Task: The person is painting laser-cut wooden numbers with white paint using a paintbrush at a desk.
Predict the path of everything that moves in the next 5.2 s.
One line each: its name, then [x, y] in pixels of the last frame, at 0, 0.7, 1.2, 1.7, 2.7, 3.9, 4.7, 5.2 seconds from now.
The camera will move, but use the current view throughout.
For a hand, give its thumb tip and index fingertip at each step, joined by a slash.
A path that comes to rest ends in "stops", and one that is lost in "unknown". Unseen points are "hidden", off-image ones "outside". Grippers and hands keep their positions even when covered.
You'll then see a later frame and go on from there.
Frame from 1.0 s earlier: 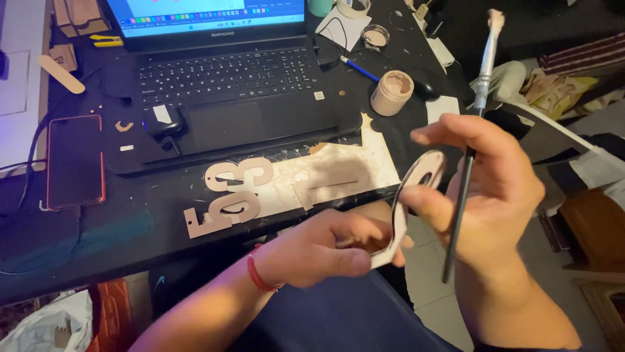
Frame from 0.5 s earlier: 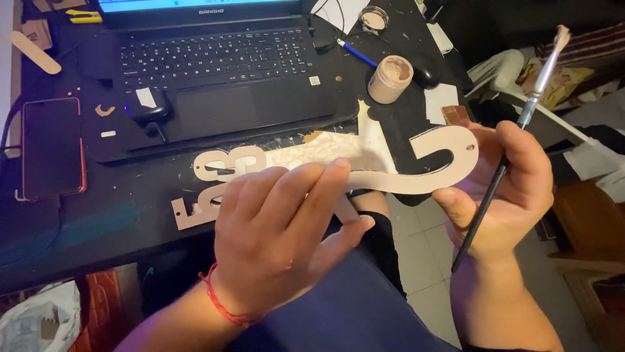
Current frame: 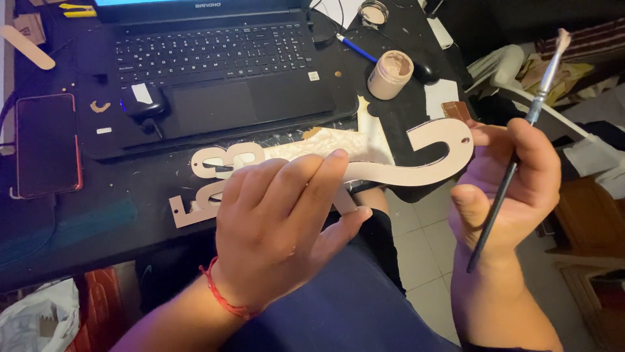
wooden number 2: [402, 175] [385, 184] [405, 178] [430, 174] [410, 157] [490, 162] [392, 128] [355, 135]
wooden number 7: [325, 176] [325, 176] [325, 176] [325, 176] [325, 176] [332, 137] [300, 163] [296, 168]
black-handled paintbrush: [520, 151] [525, 152] [531, 161] [524, 159] [516, 148] hidden [451, 147] [439, 118]
left hand: [367, 204]/[341, 155] [387, 220]/[393, 170] [359, 205]/[430, 232] [374, 222]/[433, 243] [371, 190]/[437, 217] [277, 179]/[319, 152] [284, 205]/[261, 143] [288, 205]/[271, 153]
right hand: [459, 194]/[519, 127] [505, 179]/[514, 130] [483, 186]/[522, 147] [502, 175]/[511, 141] [478, 153]/[496, 124] [532, 165]/[530, 167] [425, 137]/[443, 129] [406, 134]/[417, 121]

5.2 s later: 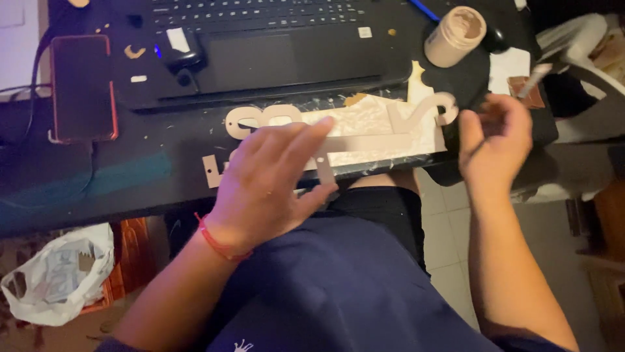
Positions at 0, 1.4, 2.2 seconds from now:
wooden number 7: [356, 144] [450, 165] [453, 185]
black-handled paintbrush: [518, 98] [610, 166] [561, 253]
left hand: [334, 182]/[328, 123] [398, 220]/[379, 127] [361, 184]/[411, 99]
right hand: [471, 113]/[488, 98] [519, 197]/[578, 180] [465, 250]/[519, 265]

